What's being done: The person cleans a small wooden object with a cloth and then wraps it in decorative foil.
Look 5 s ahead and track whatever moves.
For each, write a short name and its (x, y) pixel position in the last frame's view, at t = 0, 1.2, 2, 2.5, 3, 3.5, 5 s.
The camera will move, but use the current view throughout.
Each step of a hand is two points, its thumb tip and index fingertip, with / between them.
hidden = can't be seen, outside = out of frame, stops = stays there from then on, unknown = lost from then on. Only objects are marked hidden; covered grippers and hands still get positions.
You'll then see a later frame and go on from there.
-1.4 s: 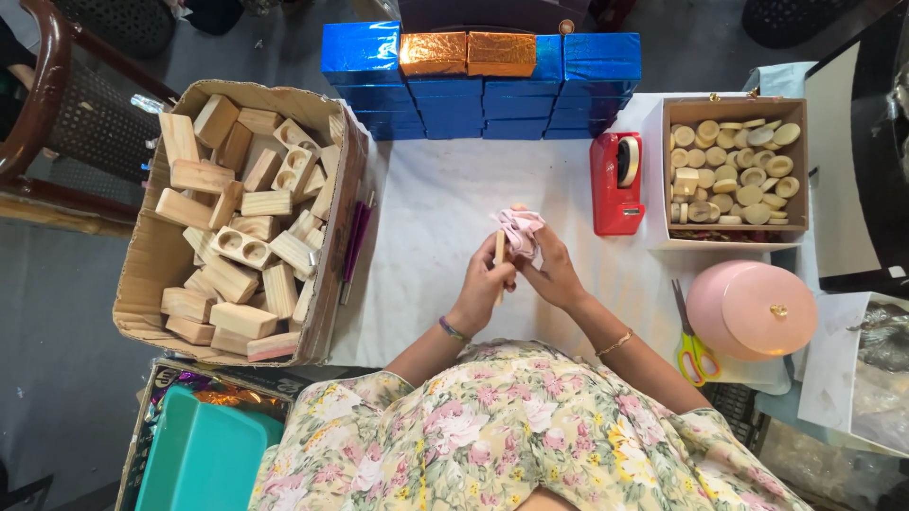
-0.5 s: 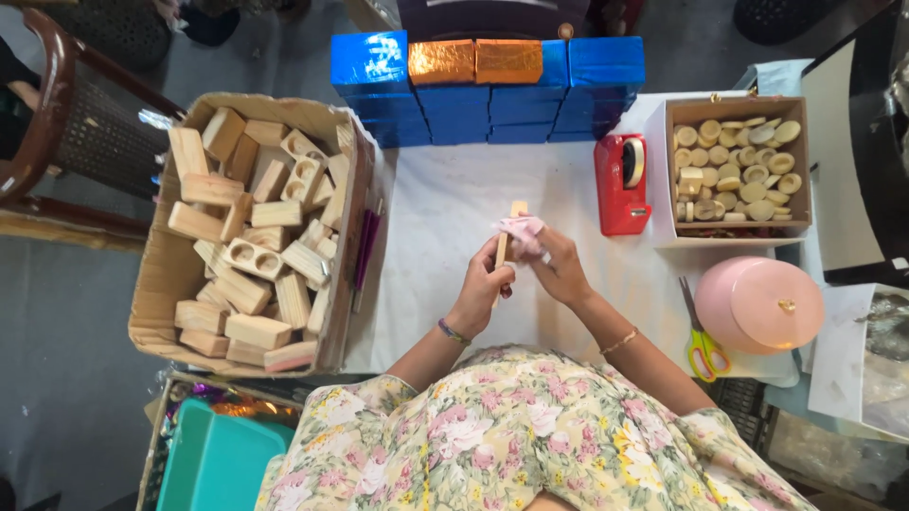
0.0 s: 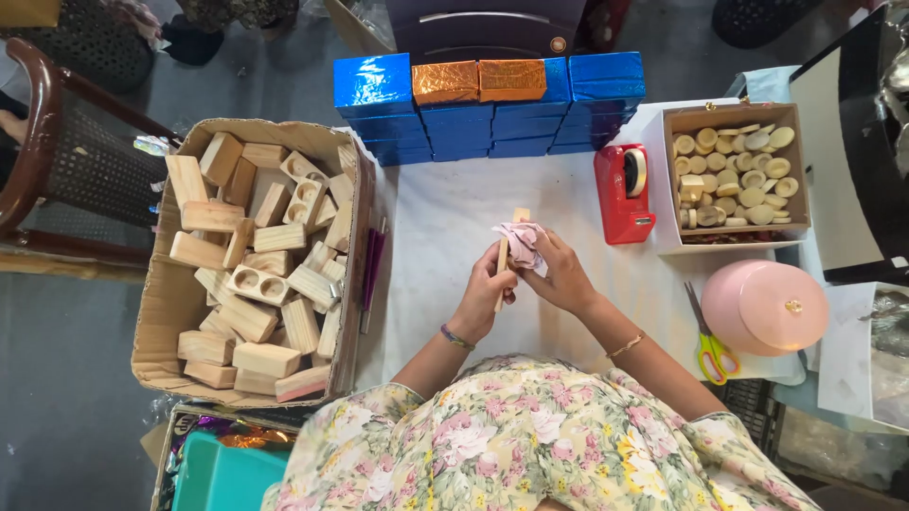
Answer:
small wooden box with swivel lid: (506, 255) (513, 258) (535, 269) (529, 271) (526, 268) (522, 268) (496, 272)
pale pink cloth: (521, 244) (534, 252) (552, 219) (547, 225) (545, 230) (540, 231) (513, 249)
left hand: (514, 279)/(523, 246) (518, 285)/(528, 264) (528, 302)/(543, 258) (518, 303)/(537, 264) (512, 296)/(531, 260) (510, 296)/(528, 259) (500, 282)/(497, 263)
right hand: (523, 263)/(520, 230) (524, 268)/(525, 235) (559, 231)/(550, 210) (551, 230)/(541, 210) (555, 233)/(539, 217) (546, 229)/(533, 220) (518, 258)/(509, 249)

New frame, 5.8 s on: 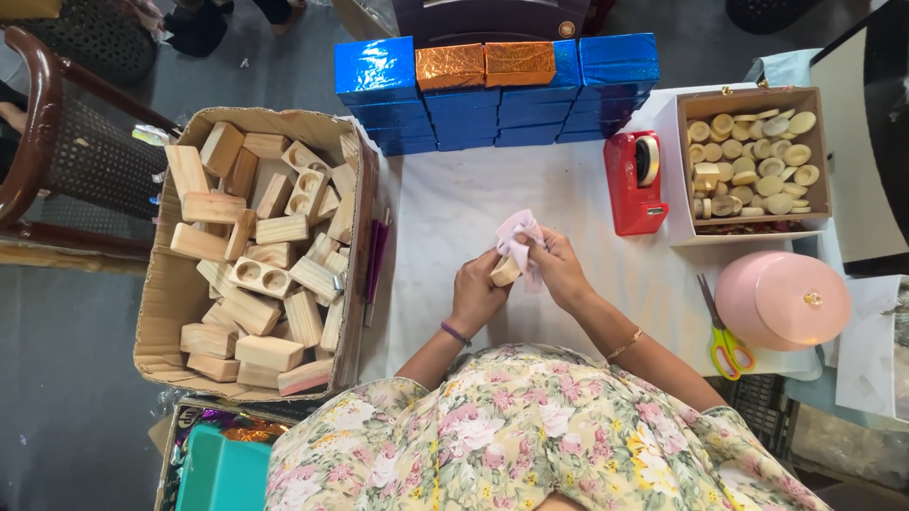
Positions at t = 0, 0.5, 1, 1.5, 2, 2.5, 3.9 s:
small wooden box with swivel lid: (506, 268) (501, 269) (509, 263) (518, 248) (513, 250) (507, 252) (525, 245)
pale pink cloth: (520, 240) (516, 242) (529, 233) (525, 234) (527, 218) (514, 234) (548, 212)
left hand: (511, 276)/(508, 261) (507, 274)/(507, 256) (514, 272)/(486, 217) (520, 272)/(518, 252) (515, 263)/(514, 231) (518, 269)/(510, 235) (525, 268)/(520, 238)
right hand: (519, 240)/(510, 242) (513, 249)/(507, 244) (530, 232)/(519, 225) (528, 244)/(517, 229) (527, 232)/(516, 201) (520, 249)/(506, 221) (551, 219)/(541, 196)

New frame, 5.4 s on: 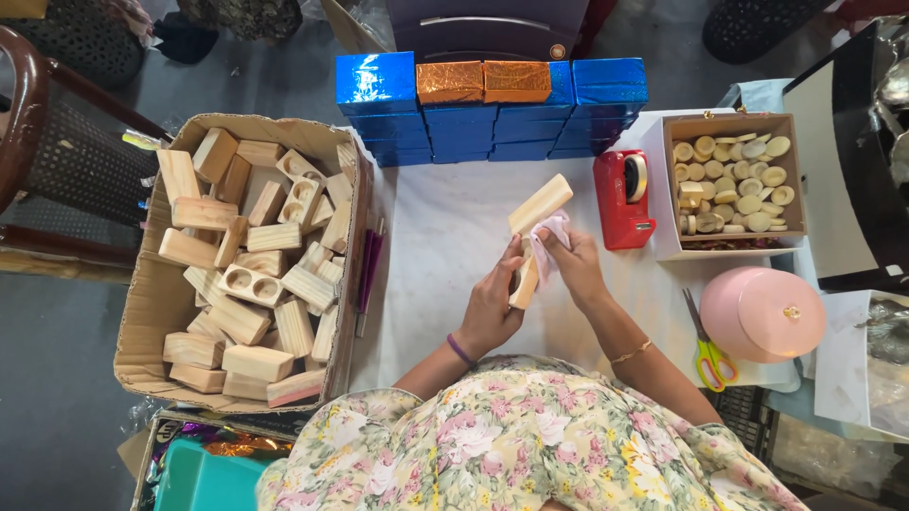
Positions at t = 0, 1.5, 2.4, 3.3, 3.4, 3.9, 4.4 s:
small wooden box with swivel lid: (527, 265) (528, 259) (492, 255) (523, 272) (503, 265) (528, 268) (510, 254)
pale pink cloth: (550, 238) (553, 238) (513, 263) (527, 284) (528, 286) hidden hidden
left hand: (515, 296)/(520, 261) (531, 299)/(528, 258) (492, 233)/(492, 231) (535, 297)/(512, 257) (529, 281)/(505, 251) (547, 292)/(519, 246) (532, 256)/(521, 249)
right hand: (546, 233)/(537, 243) (547, 235)/(536, 234) (511, 274)/(510, 260) (513, 284)/(507, 273) (510, 285)/(504, 271) (526, 276)/(516, 263) (519, 277)/(515, 268)

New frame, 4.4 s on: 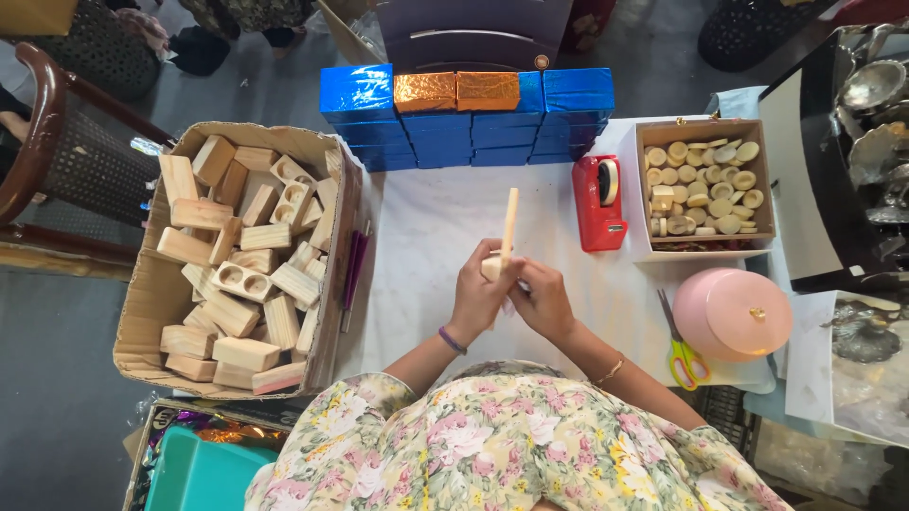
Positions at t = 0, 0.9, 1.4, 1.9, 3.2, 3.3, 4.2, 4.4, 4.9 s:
small wooden box with swivel lid: (500, 258) (465, 246) (521, 276) (514, 266) (497, 265) (489, 260) (499, 279) (521, 258) (496, 263)
pale pink cloth: hidden (493, 276) hidden hidden (519, 256) (508, 258) (502, 295) (503, 292) (506, 282)
left hand: (521, 260)/(512, 254) (477, 232)/(474, 234) (518, 291)/(510, 257) (520, 283)/(507, 239) (494, 241)/(511, 239) (484, 239)/(501, 237) (515, 257)/(518, 269) (540, 271)/(521, 245) (481, 237)/(515, 244)
right hand: (510, 282)/(506, 273) (499, 302)/(495, 292) (501, 302)/(495, 289) (497, 300)/(488, 283) (516, 268)/(521, 256) (508, 279)/(511, 268) (516, 293)/(517, 294) (512, 288)/(504, 284) (509, 275)/(513, 257)

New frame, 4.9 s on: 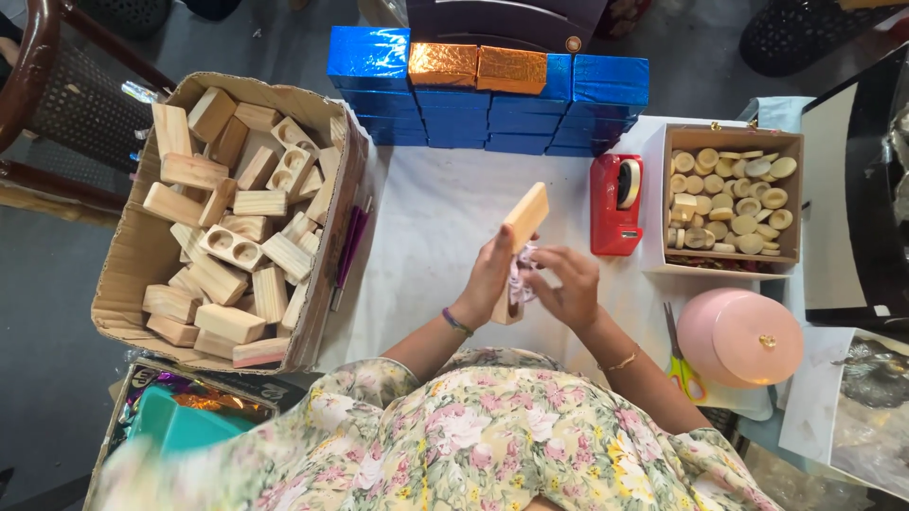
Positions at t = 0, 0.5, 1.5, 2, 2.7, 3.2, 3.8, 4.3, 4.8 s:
small wooden box with swivel lid: (514, 255) (519, 248) (521, 254) (497, 230) (509, 235) (505, 247) (523, 248) (523, 250) (513, 269)
pale pink cloth: (523, 275) hidden hidden (508, 281) (515, 287) (545, 249) (525, 295) (533, 278) (540, 259)
left hand: (502, 227)/(535, 237) (538, 253)/(516, 239) (537, 274)/(521, 238) (510, 229)/(503, 230) (520, 233)/(515, 238) (501, 226)/(516, 231) (547, 264)/(524, 235) (545, 256)/(532, 242) (534, 273)/(545, 252)
right hand: (526, 269)/(533, 251) (527, 272)/(521, 261) (537, 260)/(528, 255) (513, 294)/(510, 281) (516, 300)/(513, 284) (549, 263)/(545, 250) (530, 275)/(519, 266) (523, 279)/(518, 275) (537, 268)/(550, 258)

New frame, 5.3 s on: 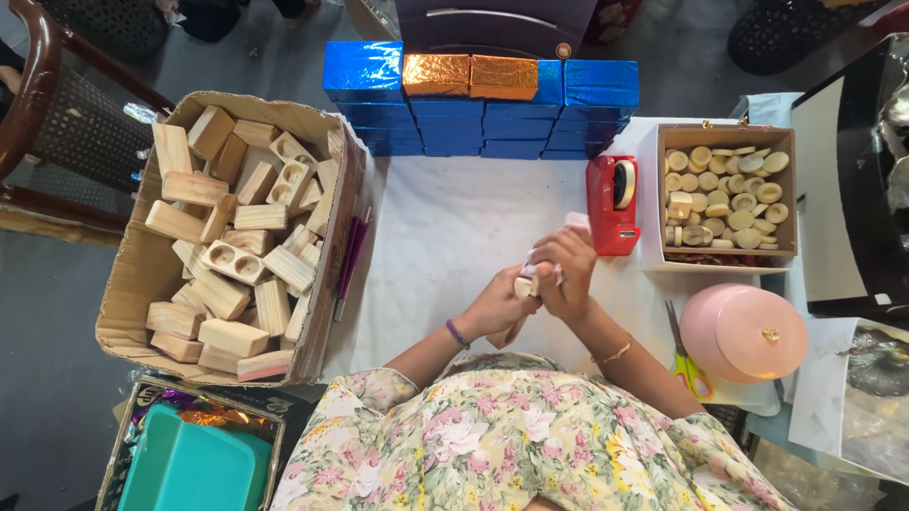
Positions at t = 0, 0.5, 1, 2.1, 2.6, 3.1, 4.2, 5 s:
small wooden box with swivel lid: (524, 287) (518, 290) (526, 294) (479, 234) (481, 235) (483, 234) (498, 235) (495, 239)
pale pink cloth: (558, 243) (544, 255) (567, 241) (509, 255) (512, 266) (517, 270) (540, 223) (533, 233)
left hand: (539, 300)/(548, 284) (532, 301)/(535, 299) (536, 310)/(540, 303) (471, 212)/(480, 194) (468, 210)/(483, 200) (474, 209)/(489, 199) (511, 247)/(495, 235) (497, 238)/(490, 242)
right hand: (539, 262)/(537, 258) (519, 275)/(533, 274) (544, 260)/(555, 265) (518, 262)/(508, 241) (519, 261)/(507, 244) (516, 258)/(499, 244) (539, 234)/(540, 207) (523, 245)/(526, 229)

